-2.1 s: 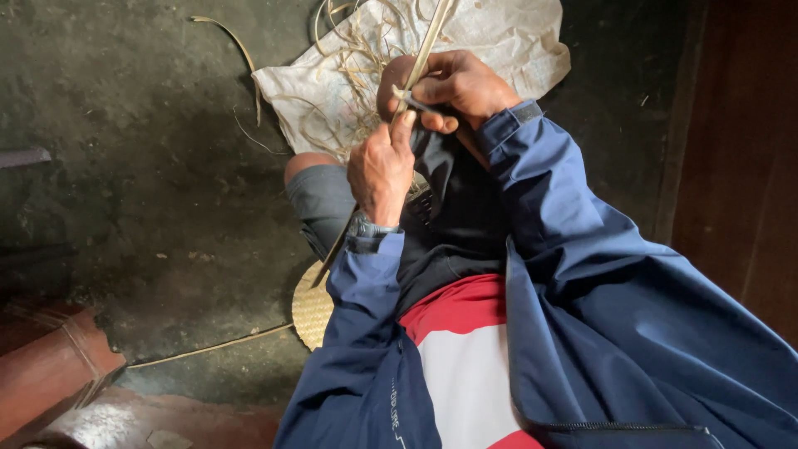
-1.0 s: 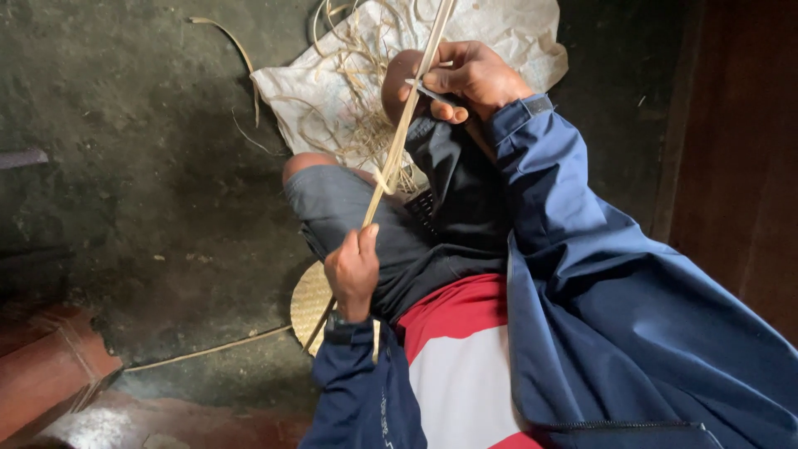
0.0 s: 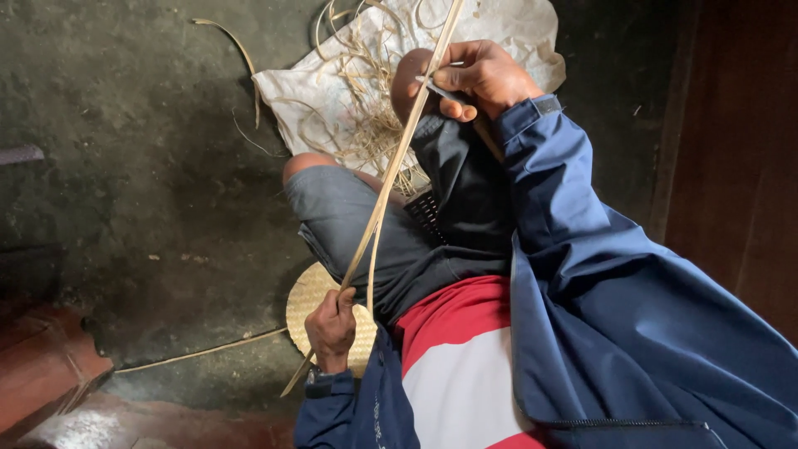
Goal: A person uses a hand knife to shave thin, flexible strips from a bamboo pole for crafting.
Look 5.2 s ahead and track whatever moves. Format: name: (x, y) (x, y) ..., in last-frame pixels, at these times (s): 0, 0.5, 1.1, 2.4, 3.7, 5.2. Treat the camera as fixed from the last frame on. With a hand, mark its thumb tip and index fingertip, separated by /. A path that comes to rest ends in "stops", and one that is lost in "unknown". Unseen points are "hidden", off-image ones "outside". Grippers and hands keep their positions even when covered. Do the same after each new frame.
long bamboo strip: (383, 195) (386, 161) (425, 71) (376, 132) (366, 71) (355, 169)
wooden-handled knife: (471, 110) (460, 117) (461, 121) (468, 106) (457, 128) (464, 116)
left hand: (351, 293)/(350, 304) (383, 189)/(375, 194) (421, 92)/(419, 101) (371, 147)/(363, 164) (362, 86)/(359, 78) (338, 193)/(331, 193)
right hand: (437, 79)/(426, 77) (423, 84)/(427, 81) (419, 91)/(414, 84) (428, 50)/(428, 58) (396, 73)/(400, 75) (430, 43)/(413, 38)

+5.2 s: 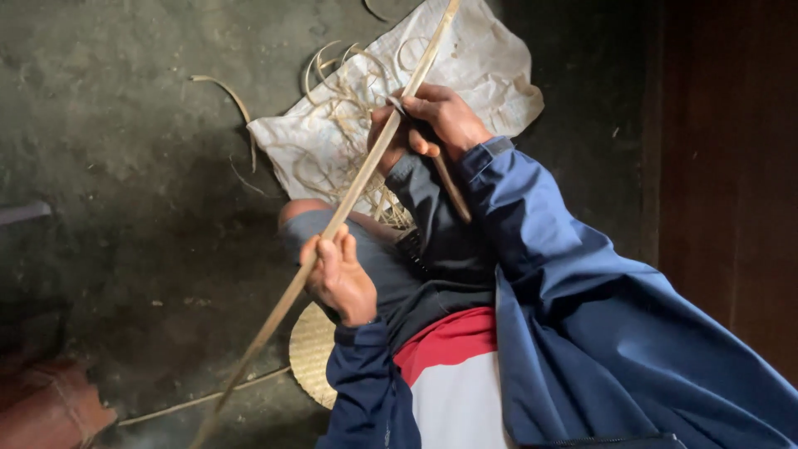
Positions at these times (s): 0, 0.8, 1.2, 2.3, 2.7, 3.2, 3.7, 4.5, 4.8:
long bamboo strip: (339, 217) (362, 226) (380, 154) (388, 111) (375, 163) (365, 194) (358, 229) (356, 233) (358, 240)
wooden-handled knife: (439, 162) (442, 152) (441, 160) (440, 155) (439, 147) (438, 152) (441, 149) (445, 142) (446, 148)
left hand: (325, 241)/(318, 240) (360, 250)/(351, 235) (383, 171)/(376, 160) (389, 137)/(381, 151) (378, 178)/(373, 192) (365, 207)/(363, 224) (354, 253)/(353, 265) (338, 299)/(336, 311) (340, 311)/(337, 327)
right hand: (401, 101)/(386, 96) (404, 93)/(399, 108) (400, 124)/(384, 112) (398, 128)/(377, 118) (403, 115)/(385, 111) (398, 122)/(378, 115) (401, 116)/(382, 110) (404, 110)/(390, 108) (407, 116)/(398, 111)

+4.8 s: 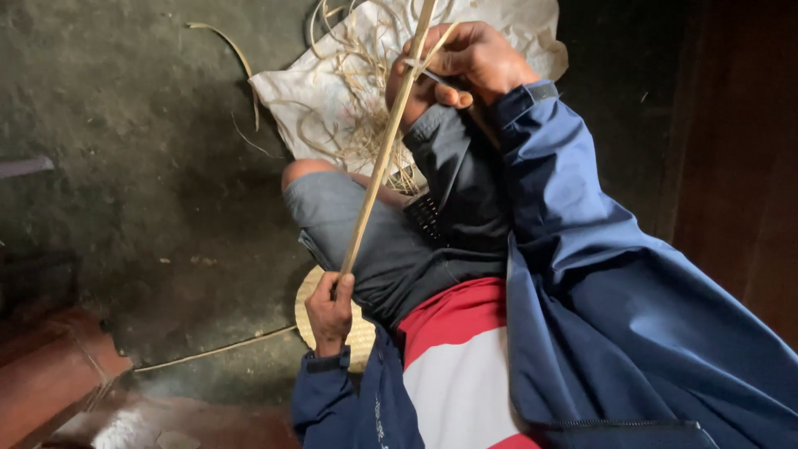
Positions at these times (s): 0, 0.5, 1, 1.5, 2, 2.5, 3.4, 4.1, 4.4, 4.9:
long bamboo strip: (368, 206) (376, 148) (402, 88) (398, 88) (394, 89) (387, 95) (413, 77) (407, 78) (406, 73) (403, 80)
wooden-handled knife: (466, 105) (451, 119) (465, 114) (457, 114) (477, 100) (496, 87) (476, 118) (477, 115) (482, 116) (470, 118)
left hand: (349, 278)/(346, 294) (392, 170)/(376, 152) (422, 87)/(401, 99) (418, 86)/(401, 121) (417, 87)/(403, 118) (396, 96)/(385, 138) (410, 91)/(408, 106) (411, 90)/(407, 80) (405, 88)/(403, 88) (423, 90)/(411, 82)
right hand: (425, 67)/(414, 61) (400, 85)/(389, 82) (413, 79)/(406, 74) (411, 76)/(401, 70) (414, 70)/(410, 71) (469, 18)/(458, 21) (432, 53)/(439, 71) (452, 48)/(433, 47) (447, 66)/(435, 49) (426, 80)/(407, 62)

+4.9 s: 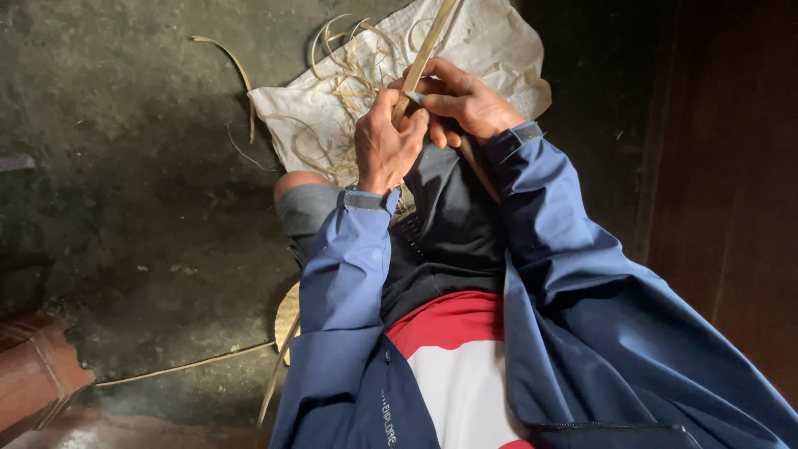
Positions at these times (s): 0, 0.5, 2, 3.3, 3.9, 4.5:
long bamboo strip: (403, 102) (403, 109) (382, 155) (332, 189) (391, 110) (397, 104)
wooden-handled knife: (463, 141) (460, 144) (463, 133) (477, 118) (456, 148) (458, 150)
left hand: (420, 112)/(409, 105) (421, 113)/(417, 95) (377, 177)/(371, 196) (323, 243)/(323, 256) (388, 125)/(393, 130) (397, 115)/(400, 118)
right hand: (424, 104)/(407, 87) (424, 108)/(407, 81) (429, 87)/(417, 86) (448, 64)/(431, 69) (420, 107)/(405, 92) (424, 111)/(407, 94)

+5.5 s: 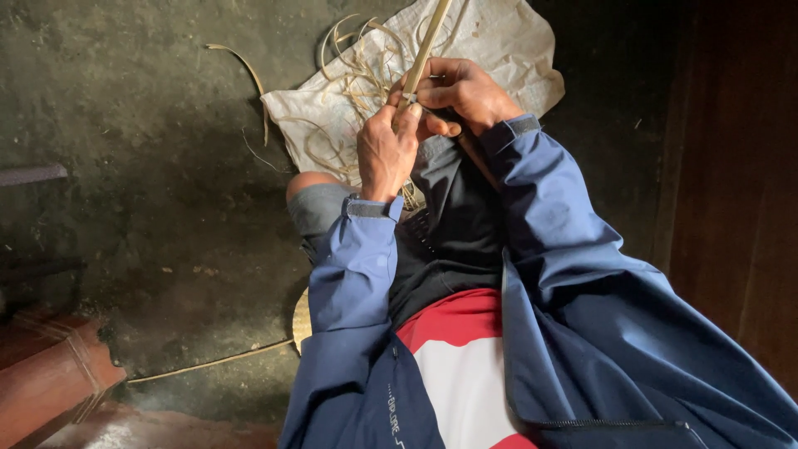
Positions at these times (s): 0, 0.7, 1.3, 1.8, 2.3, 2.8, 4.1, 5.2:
long bamboo strip: (409, 90) (391, 154) (379, 181) (368, 206) (361, 167) (393, 112) (400, 101) (399, 108)
wooden-handled knife: (460, 135) (468, 121) (465, 125) (475, 116) (470, 126) (460, 138) (452, 141) (454, 132)
left hand: (414, 106)/(407, 126) (389, 173)/(383, 194) (374, 204)/(370, 226) (361, 236)/(357, 254) (365, 182)/(362, 202) (400, 128)/(408, 115) (406, 128)/(417, 111) (408, 111)/(403, 133)
right hand: (417, 101)/(410, 93) (433, 79)/(429, 77) (429, 82)/(423, 77) (440, 59)/(436, 70) (434, 63)/(424, 74) (428, 91)/(405, 71) (409, 121)/(404, 84) (411, 102)/(409, 98)

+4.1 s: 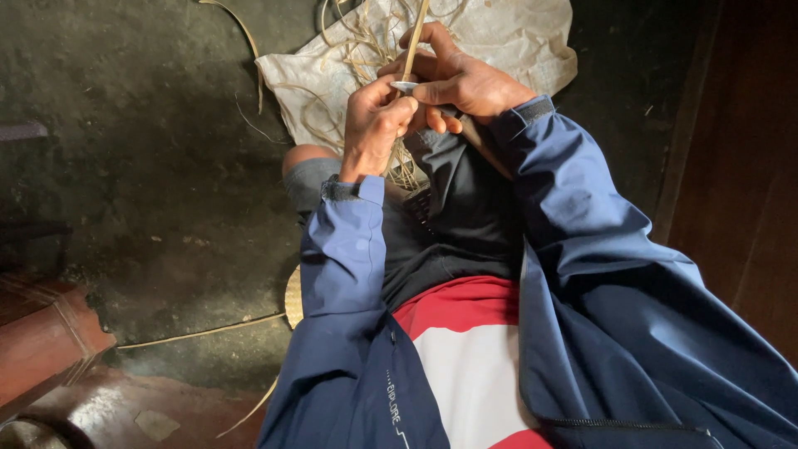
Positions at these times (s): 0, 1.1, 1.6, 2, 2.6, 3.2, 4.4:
long bamboo strip: (407, 75) (405, 82) (393, 123) (376, 160) (365, 192) (356, 157) (402, 97)
wooden-handled knife: (461, 122) (463, 113) (467, 106) (472, 105) (481, 97) (482, 109) (465, 129)
left hand: (412, 105)/(424, 87) (415, 86)/(407, 110) (399, 128)/(389, 161) (378, 175)/(370, 199) (364, 207)/(356, 228) (353, 175)/(362, 195) (408, 111)/(420, 104)
right hand: (415, 98)/(412, 56) (419, 77)/(417, 72) (426, 62)/(427, 59) (433, 57)/(431, 55) (447, 41)/(444, 45) (446, 44)/(443, 40) (417, 91)/(407, 64)

